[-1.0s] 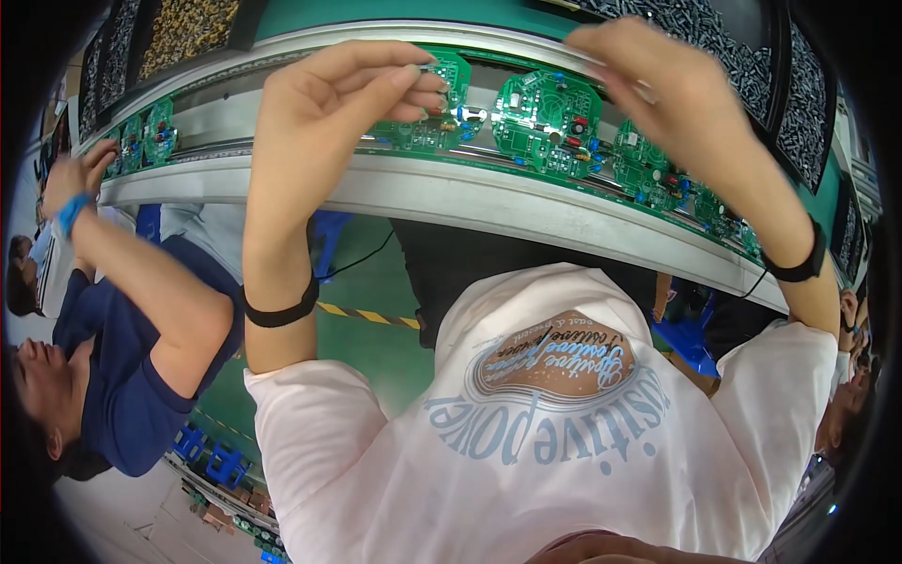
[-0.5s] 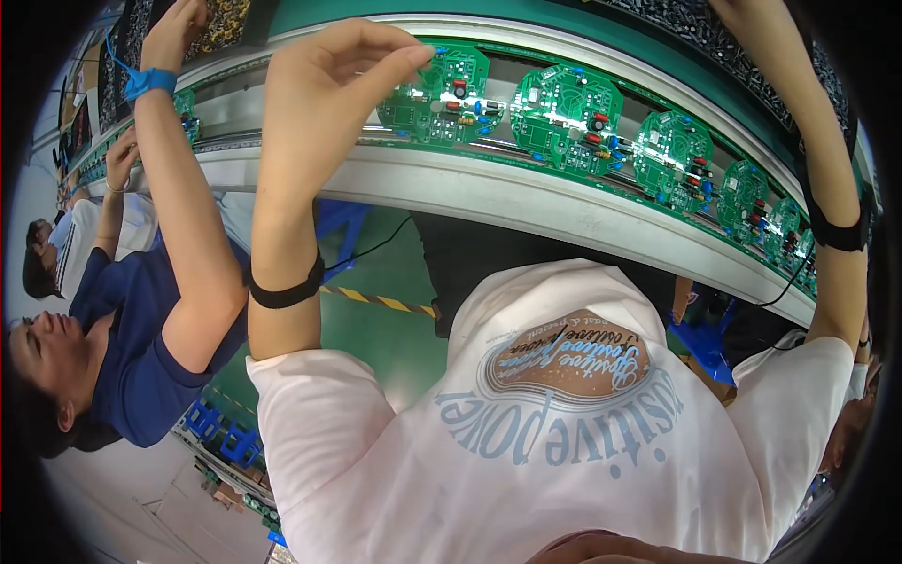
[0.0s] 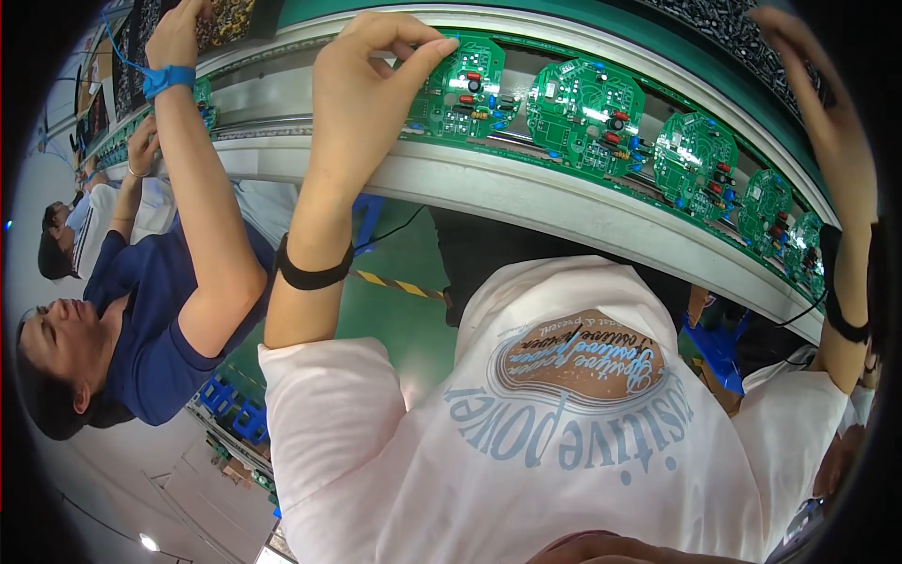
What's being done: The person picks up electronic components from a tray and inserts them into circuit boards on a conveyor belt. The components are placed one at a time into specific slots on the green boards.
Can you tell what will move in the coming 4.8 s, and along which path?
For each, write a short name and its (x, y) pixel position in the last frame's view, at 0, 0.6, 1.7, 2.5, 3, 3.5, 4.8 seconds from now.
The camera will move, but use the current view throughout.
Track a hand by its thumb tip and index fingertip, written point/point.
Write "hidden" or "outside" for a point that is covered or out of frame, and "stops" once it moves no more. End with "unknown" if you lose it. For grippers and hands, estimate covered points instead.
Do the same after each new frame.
small blue disc capacitor: (458, 42) (461, 37) (481, 35) (530, 31) stops
small black cylindrical capacitor: hidden hidden hidden (723, 125) (681, 136) (629, 163) hidden
left hand: (439, 47)/(433, 38) (435, 41)/(433, 31) (465, 35)/(458, 32) (477, 42)/(474, 22) outside unknown
right hand: (774, 63)/(768, 47) (804, 188)/(790, 160) (725, 161)/(716, 127) (735, 138)/(711, 105) (693, 150)/(683, 127) (640, 175)/(638, 161) unknown

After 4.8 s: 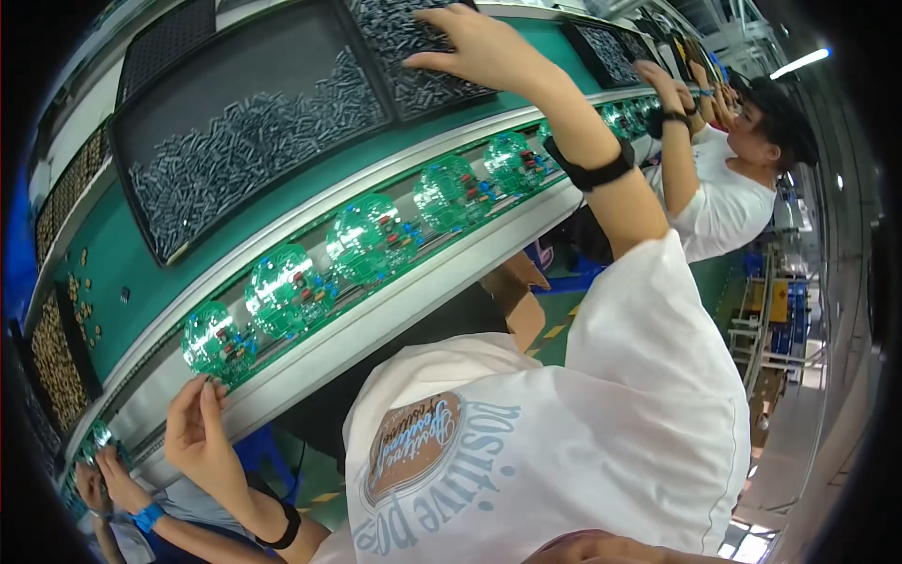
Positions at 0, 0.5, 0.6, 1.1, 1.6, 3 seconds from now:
small black cylindrical capacitor: hidden hidden hidden hidden (364, 204) (363, 174)
left hand: (206, 390)/(201, 376) (219, 371)/(213, 357) (224, 367)/(218, 354) (235, 361)/(231, 356) (236, 362)/(232, 356) (243, 356)/(239, 346)
right hand: (414, 53)/(420, 18) outside unknown

